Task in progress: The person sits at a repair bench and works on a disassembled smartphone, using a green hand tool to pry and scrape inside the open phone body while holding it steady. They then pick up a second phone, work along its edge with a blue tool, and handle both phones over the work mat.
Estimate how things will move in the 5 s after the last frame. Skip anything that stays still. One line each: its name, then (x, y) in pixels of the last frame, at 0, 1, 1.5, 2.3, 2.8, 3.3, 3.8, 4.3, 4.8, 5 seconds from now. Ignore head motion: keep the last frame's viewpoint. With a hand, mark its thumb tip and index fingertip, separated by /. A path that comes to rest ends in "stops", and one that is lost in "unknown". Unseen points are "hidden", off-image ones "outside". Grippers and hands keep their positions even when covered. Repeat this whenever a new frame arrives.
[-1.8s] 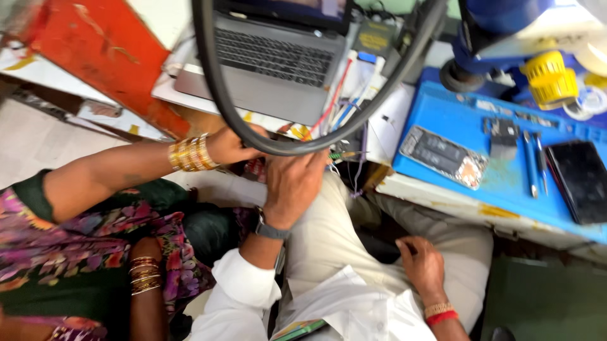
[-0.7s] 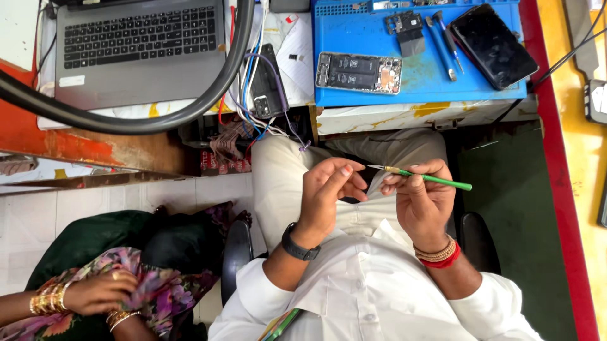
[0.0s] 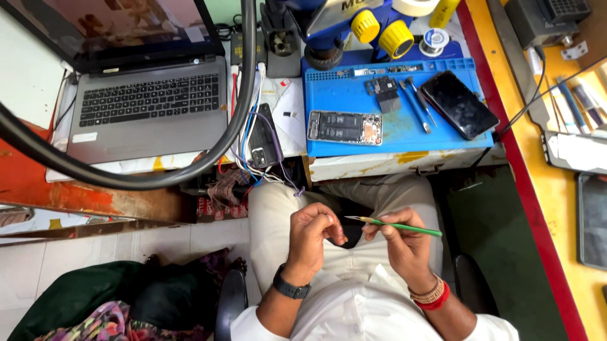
green-handled blade tool: (396, 226) (412, 137) (408, 132) (396, 136) (399, 135) (400, 117) (382, 155) stops
disassembled smartphone with exposed battery: (344, 128) (352, 126) (362, 130) (360, 134) (360, 135) (359, 136) (360, 132) stops
left hand: (330, 216)/(334, 223) (354, 148)/(352, 117) (363, 155)/(360, 117) (361, 154)/(361, 119) (361, 152)/(361, 120) (360, 152)/(360, 120) (361, 151)/(359, 120) (362, 154)/(360, 121) (362, 116)/(358, 118) (366, 117)/(360, 118)
right hand: (385, 226)/(385, 221) (386, 124)/(395, 117) (382, 122)/(391, 117) (373, 121)/(383, 119) (374, 121)/(383, 119) (381, 120)/(382, 111) (374, 135)/(371, 129) stops

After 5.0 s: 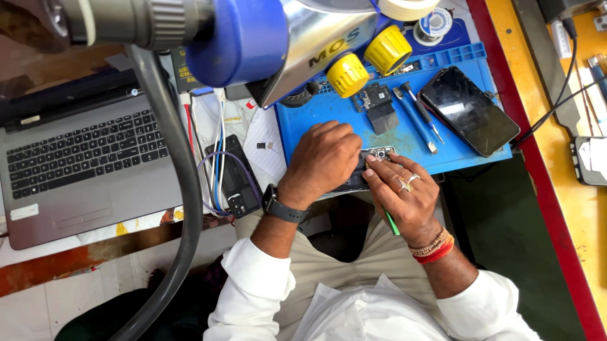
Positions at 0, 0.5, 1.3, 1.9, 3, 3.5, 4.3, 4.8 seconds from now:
green-handled blade tool: (386, 209) (387, 209) (390, 209) (394, 204) (410, 156) (407, 149) (389, 210) (390, 211)
left hand: (358, 150)/(350, 153) (359, 152)/(355, 150) (358, 152)/(351, 156) (361, 152)/(357, 152) (363, 195)/(356, 157) (362, 195)/(356, 156) (352, 156)/(352, 149) (359, 151)/(356, 151)
right hand: (371, 174)/(368, 172) (375, 177)/(371, 172) (375, 175)/(372, 171) (374, 171)/(380, 172) (381, 152)/(385, 147) (379, 150)/(382, 144) (373, 177)/(371, 172) (374, 178)/(374, 172)

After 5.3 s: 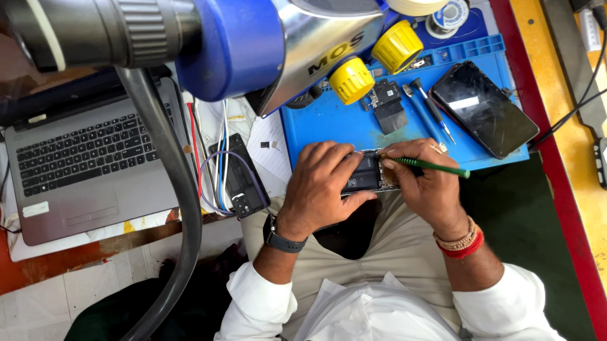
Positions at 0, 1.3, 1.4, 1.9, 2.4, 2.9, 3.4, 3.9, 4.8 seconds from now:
green-handled blade tool: (423, 164) (396, 210) (397, 212) (410, 206) (428, 190) (437, 180) (437, 179) (439, 177) (421, 183)
left hand: (372, 198)/(359, 157) (362, 151)/(357, 155) (365, 150)/(357, 155) (370, 152)/(365, 151) (364, 146)/(360, 147) (352, 137)/(352, 134) (350, 135)/(352, 128) (361, 155)/(357, 130) (355, 230)/(354, 222)
right hand: (386, 161)/(392, 154) (375, 175)/(376, 173) (377, 176)/(379, 173) (386, 169)/(391, 170) (396, 160)/(412, 161) (400, 156)/(418, 157) (400, 156)/(417, 157) (402, 156)/(419, 156) (383, 202)/(408, 176)

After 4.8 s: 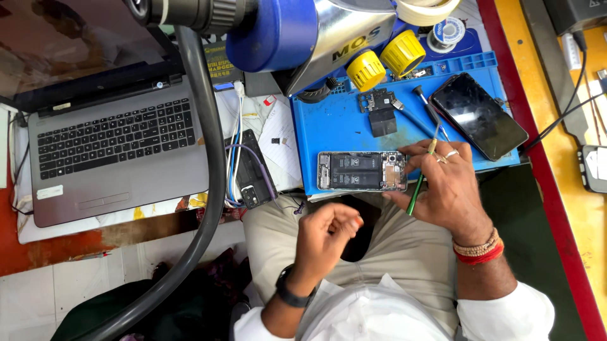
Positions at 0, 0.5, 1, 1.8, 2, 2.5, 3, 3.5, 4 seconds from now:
green-handled blade tool: (422, 175) (380, 209) (400, 218) (389, 199) (377, 197) (371, 191) (377, 174) (397, 170) (362, 193)
disassembled smartphone with exposed battery: (362, 171) (334, 171) (323, 173) (318, 149) (318, 148) (320, 147) (315, 149) stops
left hand: (359, 217)/(358, 212) (330, 192)/(322, 187) (314, 195)/(300, 168) (321, 185)/(288, 142) (318, 184)/(288, 143) (316, 182)/(292, 141) (311, 182)/(288, 141) (311, 183)/(285, 144) (310, 182)/(283, 144)
right hand: (385, 194)/(410, 168) (330, 218)/(376, 196) (381, 210)/(381, 195) (361, 186)/(366, 180) (351, 184)/(353, 180) (345, 179)/(349, 175) (350, 172)/(350, 165) (365, 167)/(367, 161) (334, 181)/(338, 178)

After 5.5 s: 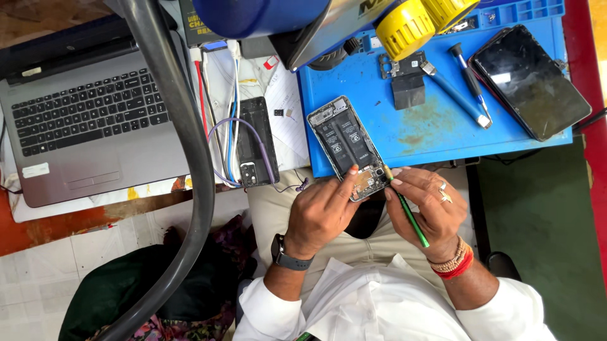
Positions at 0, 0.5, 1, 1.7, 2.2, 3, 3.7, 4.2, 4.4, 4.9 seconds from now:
green-handled blade tool: (403, 202) (423, 191) stops
left hand: (360, 196)/(354, 166) (375, 207)/(372, 154) (379, 205)/(374, 144) (379, 205)/(375, 144) (380, 205)/(375, 144) (381, 203)/(375, 144) (383, 201)/(376, 137) stops
right hand: (389, 184)/(399, 182) (405, 176)/(416, 172) stops

